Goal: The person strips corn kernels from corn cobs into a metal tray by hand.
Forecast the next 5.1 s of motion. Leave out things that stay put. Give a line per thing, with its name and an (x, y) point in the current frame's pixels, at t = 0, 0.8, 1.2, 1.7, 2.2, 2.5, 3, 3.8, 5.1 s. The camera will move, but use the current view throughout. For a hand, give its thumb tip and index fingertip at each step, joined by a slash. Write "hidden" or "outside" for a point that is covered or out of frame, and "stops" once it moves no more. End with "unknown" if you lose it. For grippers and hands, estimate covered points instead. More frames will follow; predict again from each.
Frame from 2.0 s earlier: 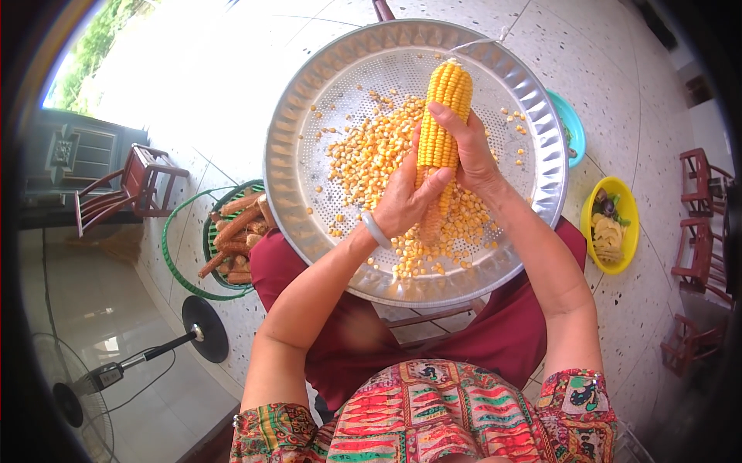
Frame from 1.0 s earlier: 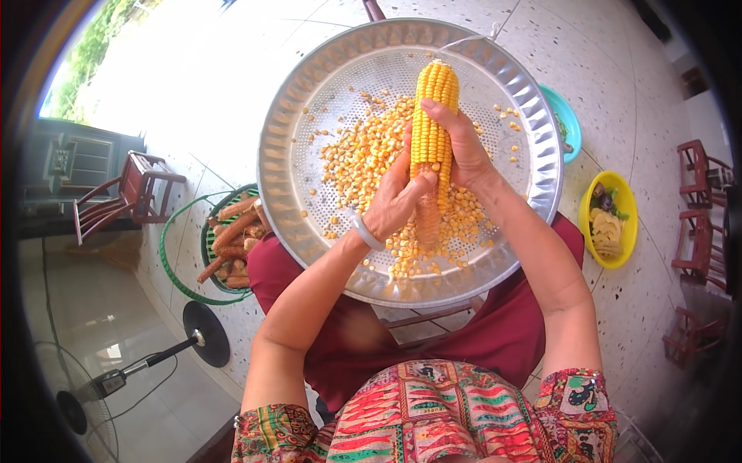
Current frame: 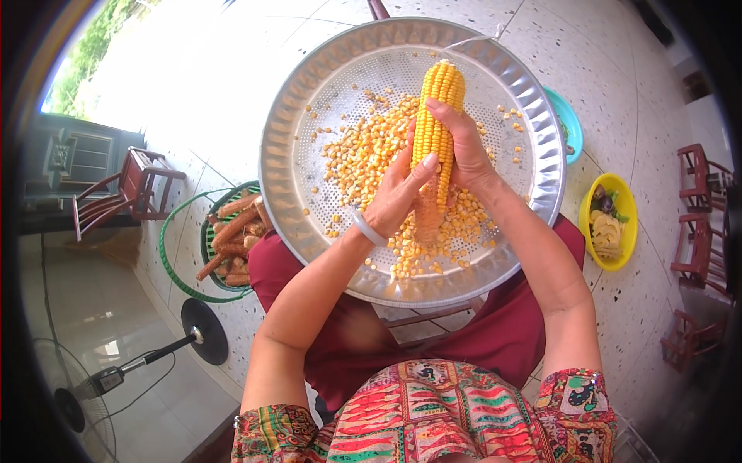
left hand: (433, 156)/(439, 147) (424, 151)/(445, 152) (430, 160)/(440, 145) (425, 153)/(436, 140) (439, 160)/(421, 123) (439, 166)/(429, 130) (425, 155)/(432, 133) (430, 158)/(427, 128) (431, 158)/(432, 154)
right hand: (433, 103)/(419, 108) (435, 103)/(419, 113) (438, 102)/(419, 112) (438, 102)/(420, 112) (441, 99)/(422, 112) (441, 99)/(423, 111) (442, 101)/(424, 113) (442, 101)/(425, 113) (442, 100)/(443, 99)

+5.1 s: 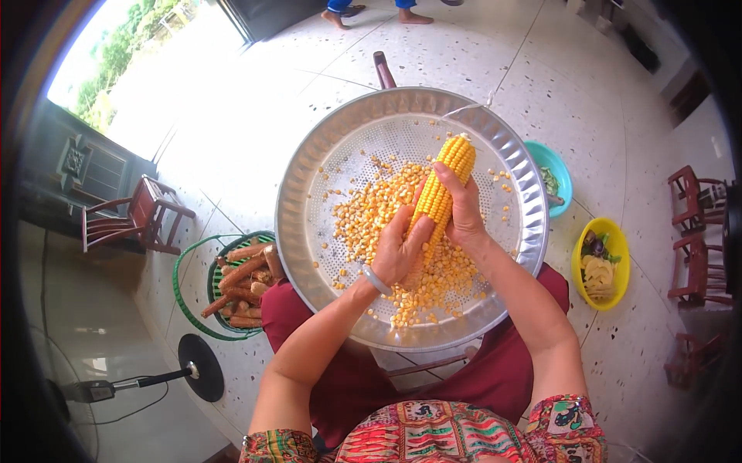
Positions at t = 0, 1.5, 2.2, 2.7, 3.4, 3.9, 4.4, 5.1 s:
left hand: (427, 219)/(428, 215) (433, 232)/(423, 208) (427, 223)/(431, 232) (431, 222)/(432, 228) (419, 216)/(424, 238) (437, 220)/(434, 231) (421, 214)/(424, 234) (441, 229)/(425, 243)
right hand: (436, 168)/(438, 166) (451, 158)/(457, 157) (452, 161)/(461, 158) (445, 164)/(455, 157) (447, 165)/(459, 157) (445, 167)/(456, 160) (439, 169)/(447, 163) (431, 181)/(440, 171)

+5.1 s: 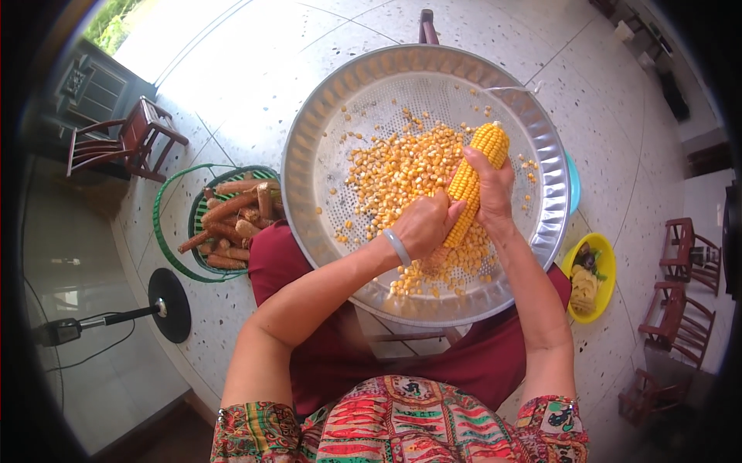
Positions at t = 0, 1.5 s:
left hand: (464, 202)/(442, 212) (472, 198)/(456, 217)

